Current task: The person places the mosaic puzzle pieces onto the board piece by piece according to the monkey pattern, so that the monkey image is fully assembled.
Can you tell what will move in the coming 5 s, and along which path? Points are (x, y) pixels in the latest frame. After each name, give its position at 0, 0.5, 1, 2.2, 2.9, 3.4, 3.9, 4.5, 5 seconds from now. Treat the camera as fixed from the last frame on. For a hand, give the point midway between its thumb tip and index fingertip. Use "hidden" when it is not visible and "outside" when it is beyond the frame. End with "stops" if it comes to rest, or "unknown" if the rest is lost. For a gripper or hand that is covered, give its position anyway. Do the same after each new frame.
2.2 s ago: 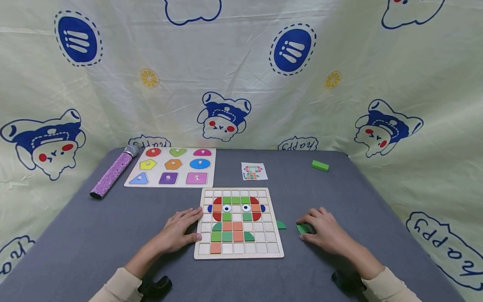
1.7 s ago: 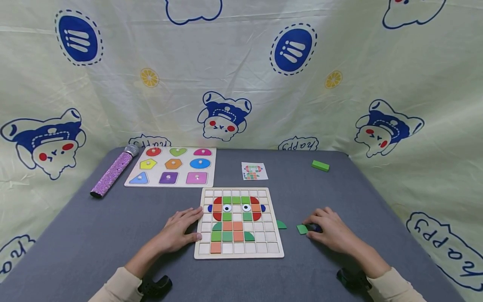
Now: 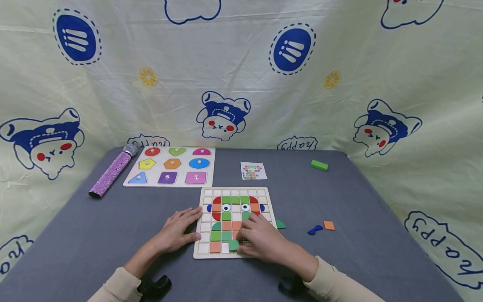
orange square tile: (329, 226) (329, 226) (329, 226) hidden (329, 225) (329, 226) (321, 222) (284, 227) (254, 241)
right hand: (246, 244) (239, 246) (239, 245) (311, 225) (333, 224) (335, 226) (328, 223) (292, 228) (263, 240)

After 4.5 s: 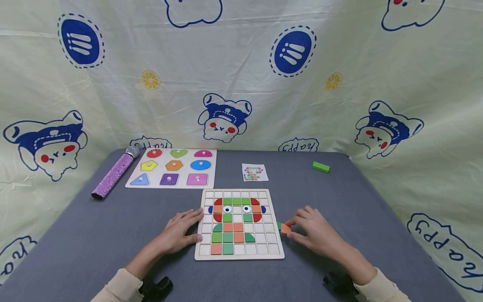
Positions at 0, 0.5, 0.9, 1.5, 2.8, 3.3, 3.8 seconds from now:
orange square tile: (285, 228) (255, 242) (242, 247) stops
green quarter-circle tile: (279, 226) (279, 226) (279, 226) (279, 226) (282, 226) (290, 226) (290, 225)
right hand: (294, 230) (264, 242) (252, 247) (248, 247) (286, 227) (296, 227) (299, 220)

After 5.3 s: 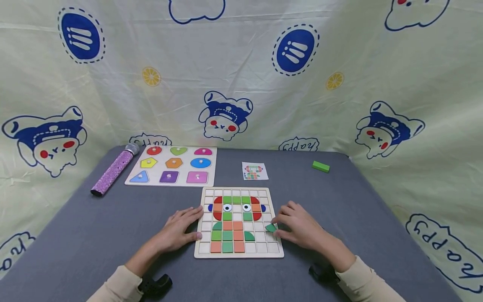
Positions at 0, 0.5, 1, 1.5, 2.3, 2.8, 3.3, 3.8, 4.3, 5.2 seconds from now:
green quarter-circle tile: (270, 228) (228, 238) (207, 245) stops
blue semicircle tile: (312, 233) (312, 233) (312, 233) (312, 233) (312, 233) (312, 233) (312, 233) (312, 233) (312, 233) (296, 227)
right hand: (280, 227) (240, 239) (219, 246) (216, 247) (228, 237) (276, 227) (310, 229) (323, 236) (320, 233) (301, 226)

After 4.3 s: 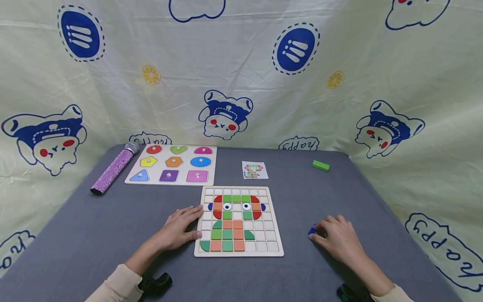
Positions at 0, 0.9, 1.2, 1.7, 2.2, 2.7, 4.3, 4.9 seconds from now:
blue semicircle tile: (312, 232) (295, 226) (275, 223) (230, 228) (211, 232) (207, 235) (204, 235) (203, 235)
right hand: (320, 232) (301, 225) (282, 223) (237, 228) (219, 231) (216, 233) (220, 238) (216, 239)

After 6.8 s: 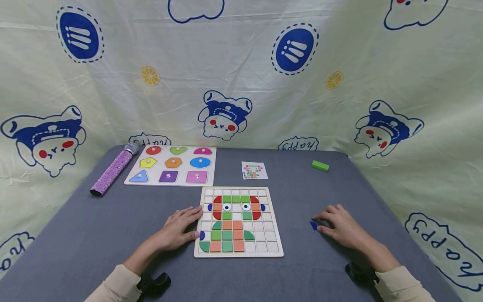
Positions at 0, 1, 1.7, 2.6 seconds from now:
blue semicircle tile: (314, 225) (296, 223) (236, 225) (206, 223)
right hand: (322, 222) (302, 222) (244, 225) (215, 223)

